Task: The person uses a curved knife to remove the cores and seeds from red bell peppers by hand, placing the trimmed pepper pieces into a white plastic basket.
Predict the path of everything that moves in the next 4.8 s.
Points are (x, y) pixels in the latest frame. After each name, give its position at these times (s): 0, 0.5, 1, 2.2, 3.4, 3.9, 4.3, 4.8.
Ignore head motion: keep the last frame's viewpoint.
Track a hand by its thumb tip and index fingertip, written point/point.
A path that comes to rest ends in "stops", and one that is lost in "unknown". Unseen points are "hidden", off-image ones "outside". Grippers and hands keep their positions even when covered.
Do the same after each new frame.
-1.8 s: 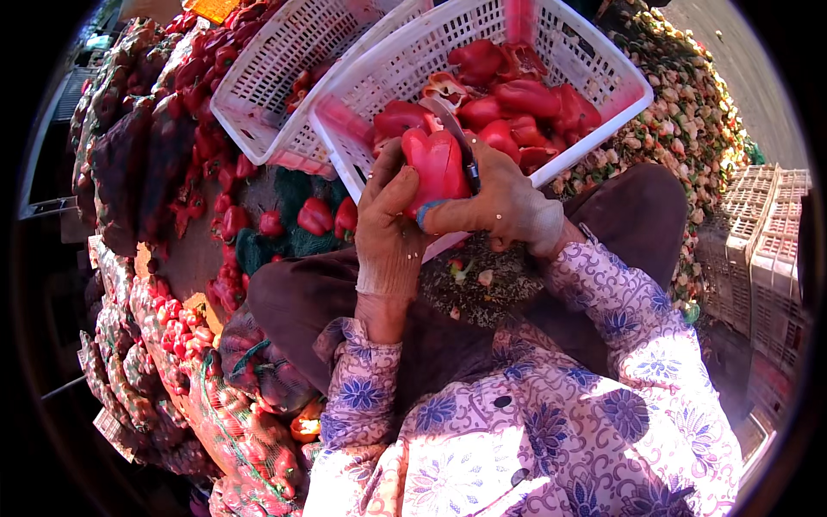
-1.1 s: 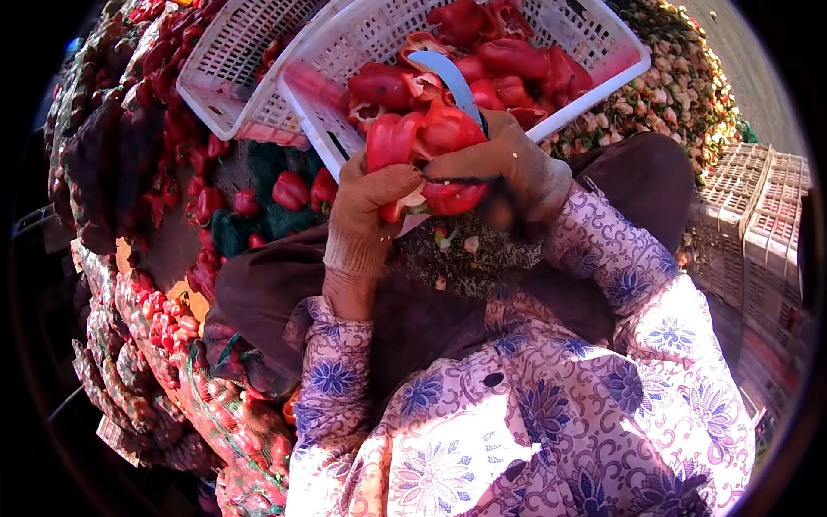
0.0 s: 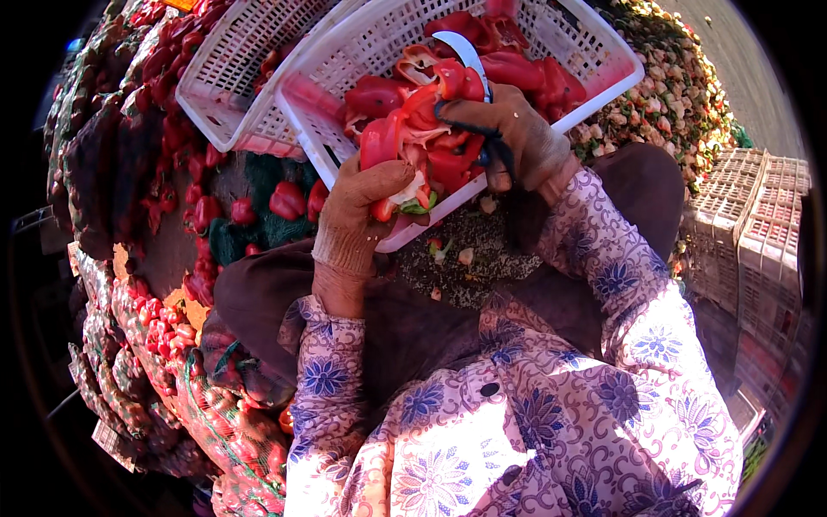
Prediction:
curved knife: (478, 75) (449, 81) (420, 117) (535, 133) (469, 73) (419, 82) (337, 127) (409, 198)
red bell pepper: (407, 145) (371, 163) (392, 148) (489, 186) hidden hidden hidden hidden
large red bell pepper: (287, 200) (287, 200) (287, 200) (287, 200) (287, 200) (284, 201) (216, 171) (237, 126)
left hand: (402, 173)/(416, 156) (358, 137)/(379, 136) (414, 144)/(391, 118) (508, 159)/(494, 149) (285, 209)/(267, 210) (280, 199)/(270, 199) (242, 196)/(210, 148) (218, 150)/(224, 97)
right hand: (454, 139)/(441, 103) (427, 143)/(434, 80) (403, 175)/(404, 156) (505, 185)/(492, 164) (478, 105)/(463, 84) (413, 133)/(419, 99) (338, 146)/(335, 159) (418, 209)/(430, 216)

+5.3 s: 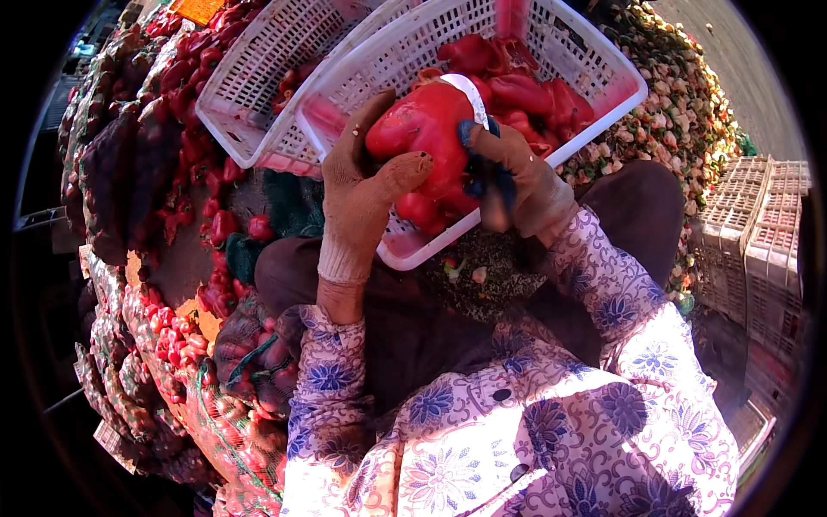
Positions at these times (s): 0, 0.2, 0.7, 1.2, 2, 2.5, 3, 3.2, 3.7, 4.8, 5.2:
curved knife: (479, 116) (482, 102) (484, 109) (476, 98) (475, 115) (483, 107) (495, 110) (506, 110) (514, 102) (596, 105) (517, 98)
large red bell pepper: (424, 137) (429, 134) (443, 153) (456, 167) (445, 144) (441, 121) (459, 141) (467, 122) (482, 137) hidden hidden
left hand: (430, 165)/(387, 99) (440, 171)/(428, 107) (464, 178)/(449, 138) (430, 192)/(430, 152) (432, 132)/(425, 110) (460, 116)/(434, 95) (456, 135)/(455, 113) (455, 107)/(455, 94) (446, 117)/(457, 122) (387, 84)/(412, 42) (280, 254)/(288, 255)
right hand: (470, 148)/(450, 133) (459, 149)/(441, 134) (473, 178)/(446, 155) (489, 223)/(487, 151) (448, 187)/(451, 126) (452, 166)/(458, 140) (458, 176)/(462, 157) (472, 162)/(478, 143) (475, 151)/(482, 127) (608, 109)/(572, 103) (505, 128)/(494, 113)

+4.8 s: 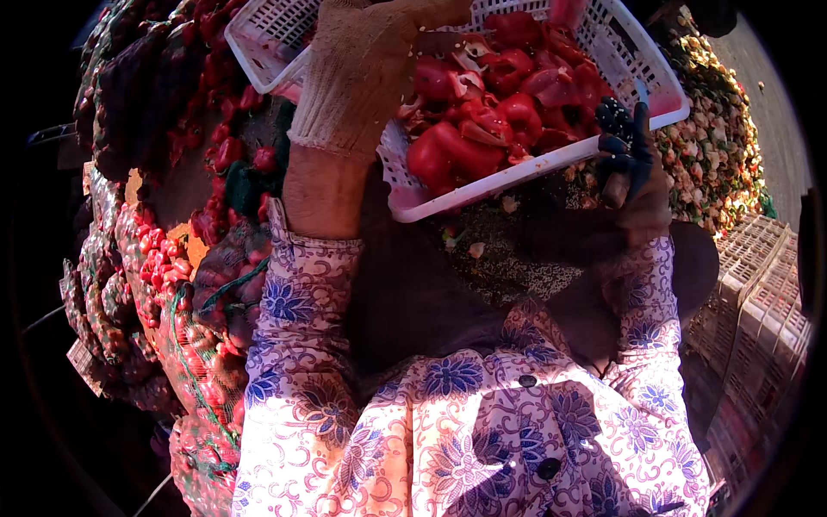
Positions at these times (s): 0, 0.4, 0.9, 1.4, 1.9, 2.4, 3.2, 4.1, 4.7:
curved knife: (640, 110) (561, 80) (531, 77) (508, 78) (410, 63) (450, 176) (499, 85) (622, 121) (407, 134)
tapered red bell pepper: (346, 169) (346, 169) (354, 166) (315, 171) (289, 54) (383, 29) (461, 67) hidden hidden
left hand: (431, 23)/outside (280, 189)/(288, 191) (366, 174)/(348, 172) (309, 180)/(320, 170) (304, 66)/(300, 38) (375, 33)/(368, 22) (449, 73)/(455, 60) (478, 70)/(478, 63) (226, 188)/(224, 191)
right hand: (651, 117)/(616, 101) (541, 106)/(533, 90) (522, 139)/(516, 94) (495, 135)/(482, 93) (396, 98)/(401, 106) (453, 180)/(460, 200) (460, 131)/(467, 118) (613, 144)/(610, 99) (387, 173)/(399, 169)

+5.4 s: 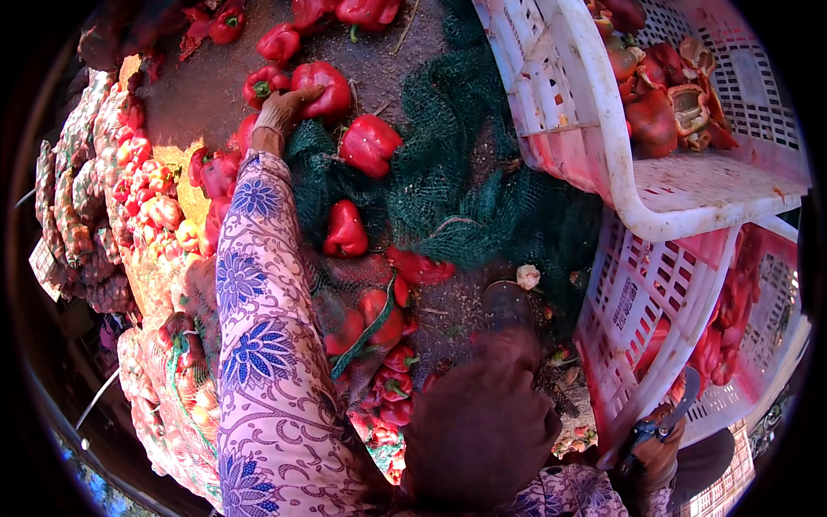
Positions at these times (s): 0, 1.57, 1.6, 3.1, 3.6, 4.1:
curved knife: (675, 414) (651, 470) (665, 467) (700, 448) (732, 465) (694, 433)
red bell pepper: (322, 90) (707, 449) (707, 448) (706, 395) hidden hidden
left hand: (320, 81)/(297, 89) (698, 483)/(731, 432) (696, 480)/(727, 431) (715, 355)/(715, 340) (729, 449)/(742, 421) (354, 340)/(345, 322)
right hand: (638, 430)/(644, 418) (639, 486)/(633, 470) (653, 482)/(654, 462) (646, 487)/(669, 460) (727, 470)/(736, 450) (672, 434)/(677, 410)

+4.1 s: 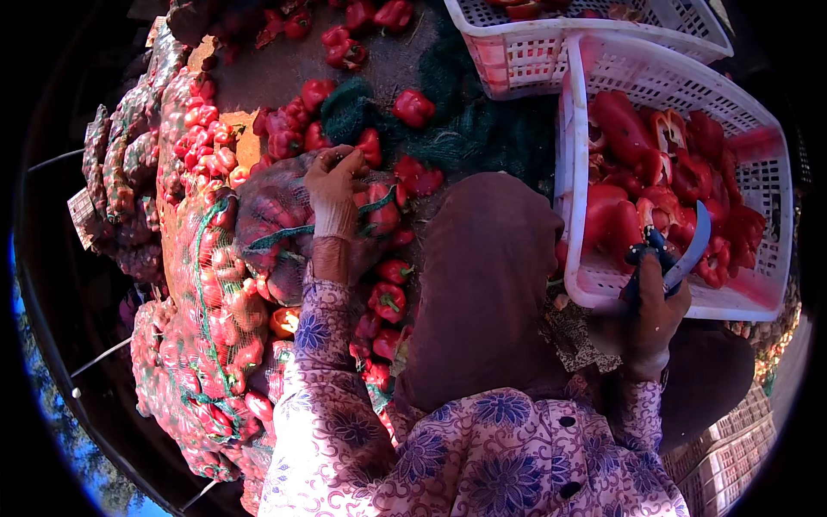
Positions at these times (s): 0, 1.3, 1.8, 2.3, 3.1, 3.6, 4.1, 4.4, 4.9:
curved knife: (682, 264) (688, 274) (611, 319) (717, 300) (713, 304) (743, 304) (679, 262) (707, 301) (732, 308)
blocky red bell pepper: (413, 107) (695, 218) (721, 251) (730, 303) (697, 318) (704, 230) (680, 281) (683, 296) hidden
left hand: (360, 148)/(357, 146) (629, 233)/(657, 91) (677, 233)/(685, 155) (706, 309)/(722, 211) (687, 304)/(689, 277) (670, 143)/(673, 152) (679, 260)/(686, 230) (692, 223)/(682, 241) (701, 196)/(703, 167)
right hand: (651, 258)/(649, 240) (665, 301)/(655, 278) (608, 338)/(601, 321) (697, 319)/(694, 266) (675, 327)/(685, 288) (691, 314)/(700, 287) (626, 298)/(654, 259) (642, 328)/(659, 303) (735, 319)/(726, 278)

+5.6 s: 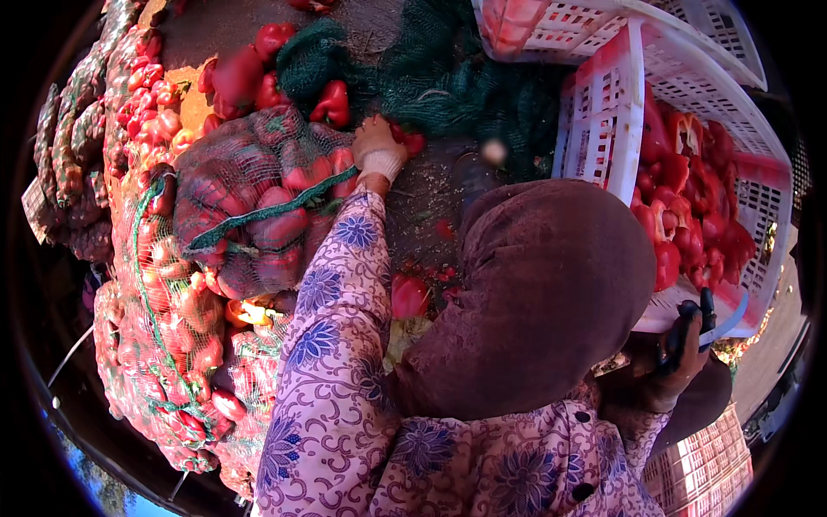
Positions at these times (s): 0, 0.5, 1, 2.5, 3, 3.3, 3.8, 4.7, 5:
curved knife: (713, 333) (711, 331) (789, 312) (704, 345) (777, 342) (753, 373) (702, 290) (717, 285) (717, 282)
broken red bell pepper: (403, 138) (414, 151) (713, 144) (711, 288) (655, 199) hidden hidden hidden hidden
empty green mesh sack: (311, 59) (311, 59) hidden hidden hidden hidden (312, 46) (441, 34) (453, 24)
left hand: (402, 144)/(377, 123) (415, 156)/(396, 139) (695, 184)/(739, 74) (692, 304)/(737, 251) (652, 223)/(651, 168) (720, 254)/(709, 177) (313, 65)/(280, 53) (389, 28)/(386, 2) (432, 36)/(428, 26)
right hand: (674, 326)/(702, 300) (691, 323)/(698, 296) (740, 346)/(783, 265) (753, 299)/(742, 276) (765, 324)/(757, 315) (757, 374)/(757, 351) (676, 283)/(682, 257) (663, 300)/(691, 261) (671, 292)/(695, 254)

